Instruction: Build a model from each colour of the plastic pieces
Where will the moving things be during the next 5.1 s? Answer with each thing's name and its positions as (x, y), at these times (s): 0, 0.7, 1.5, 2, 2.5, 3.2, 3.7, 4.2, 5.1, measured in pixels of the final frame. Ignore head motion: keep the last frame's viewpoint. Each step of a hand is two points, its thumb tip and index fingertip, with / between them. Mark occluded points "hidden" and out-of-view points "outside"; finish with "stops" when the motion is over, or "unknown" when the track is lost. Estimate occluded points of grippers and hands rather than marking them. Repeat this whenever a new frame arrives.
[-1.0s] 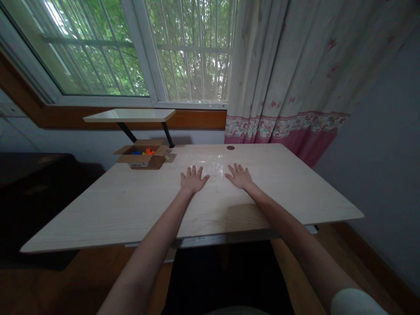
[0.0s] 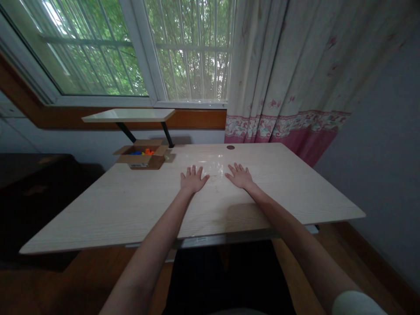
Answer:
small cardboard box: (143, 157) (143, 157) (143, 157) (146, 156) (156, 153) (214, 152) (217, 155) stops
pile of colourful plastic pieces: (142, 152) (142, 152) (142, 152) (146, 152) (159, 149) (217, 151) (217, 153) stops

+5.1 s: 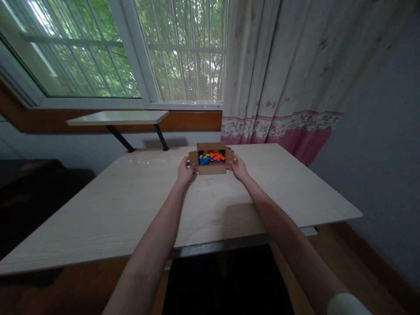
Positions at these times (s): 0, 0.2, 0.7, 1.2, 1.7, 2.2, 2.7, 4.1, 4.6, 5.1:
small cardboard box: (211, 159) (212, 160) (213, 160) (213, 159) (213, 158) (212, 156) (213, 156) (213, 153) stops
pile of colourful plastic pieces: (212, 157) (213, 159) (213, 161) (213, 162) (213, 163) (213, 163) (213, 164) (213, 170) (213, 171) (212, 173)
right hand: (229, 162)/(228, 156) (229, 163)/(228, 157) (230, 165)/(228, 160) (231, 164)/(231, 162) stops

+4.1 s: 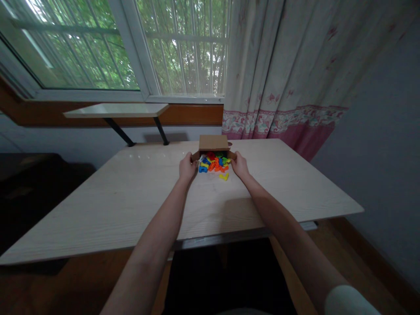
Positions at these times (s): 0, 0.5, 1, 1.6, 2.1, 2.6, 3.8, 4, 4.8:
small cardboard box: (214, 147) (213, 145) (214, 144) (214, 144) (215, 143) (216, 139) (210, 137) (210, 135) (229, 130)
left hand: (196, 161)/(194, 160) (194, 161)/(194, 160) (194, 161)/(194, 160) (193, 160)/(193, 161) (194, 156)/(192, 158) (195, 149)/(191, 146) (192, 148)/(189, 144) (192, 148)/(188, 143) (185, 151)/(185, 149)
right hand: (232, 160)/(232, 158) (232, 159)/(232, 158) (233, 159)/(233, 159) (233, 157)/(233, 158) (234, 155)/(233, 154) (237, 147)/(237, 145) (217, 155)/(213, 147) (216, 153)/(211, 145) (232, 141)/(227, 138)

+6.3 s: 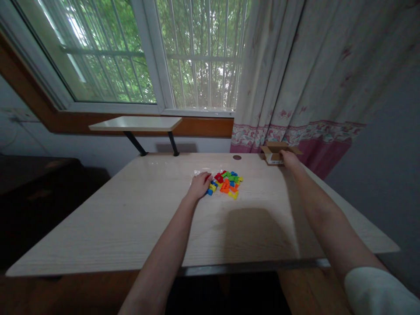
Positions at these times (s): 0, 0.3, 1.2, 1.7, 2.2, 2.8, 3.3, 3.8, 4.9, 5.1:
left hand: (212, 177)/(214, 177) (212, 177)/(214, 177) (221, 197)/(219, 174) (221, 195)/(218, 174) (216, 186)/(213, 173) (214, 188)/(209, 172) (207, 187)/(206, 176) (211, 188)/(210, 177) (203, 184)/(205, 178) (204, 186)/(205, 178)

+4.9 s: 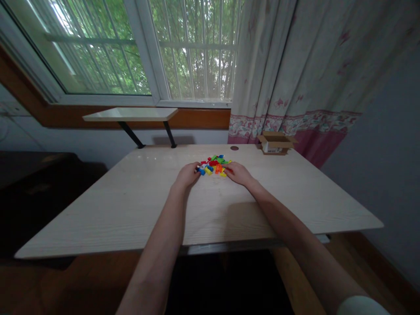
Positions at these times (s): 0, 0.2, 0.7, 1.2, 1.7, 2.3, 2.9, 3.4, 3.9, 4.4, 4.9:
red plastic piece: hidden hidden hidden hidden (214, 163) (216, 164) (229, 159) (227, 163) (223, 166) (215, 173) (211, 170)
left hand: (200, 173)/(202, 167) (201, 174)/(202, 167) (207, 175)/(204, 168) (209, 174)/(205, 165) (213, 172)/(205, 161) (204, 166)/(200, 161) (203, 167)/(202, 167) (212, 164)/(212, 160) (222, 170)/(222, 162) (216, 176)/(213, 171) (215, 174)/(210, 171)
right hand: (226, 170)/(222, 167) (226, 171)/(222, 167) (225, 172)/(222, 169) (226, 168)/(224, 166) (214, 165)/(211, 161) (218, 165)/(216, 164) (231, 158)/(229, 159) (231, 160)/(226, 163) (229, 162)/(227, 165) (224, 177)/(226, 162) (222, 172)/(222, 158)

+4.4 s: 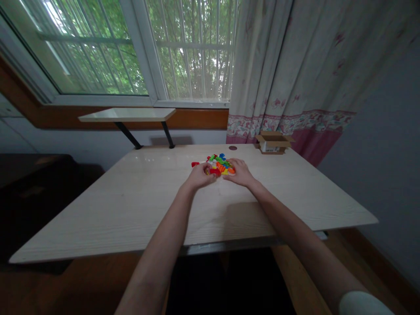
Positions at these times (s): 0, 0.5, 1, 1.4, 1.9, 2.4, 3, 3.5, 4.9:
red plastic piece: (215, 172) (210, 170) (214, 166) (220, 165) stops
left hand: (215, 175)/(213, 171) (214, 174)/(209, 171) (216, 172)/(213, 167) (221, 171)/(217, 164) (221, 168)/(218, 163) (219, 163)/(217, 162) (220, 166)/(220, 163) (220, 166)/(220, 161) (218, 163)/(220, 157)
right hand: (223, 176)/(225, 162) (221, 172)/(221, 158) (223, 171)/(223, 158) (226, 168)/(223, 162) (225, 165)/(224, 163) (226, 165)/(224, 161) (228, 163)/(224, 162) (228, 165)/(226, 161) (225, 167)/(225, 164)

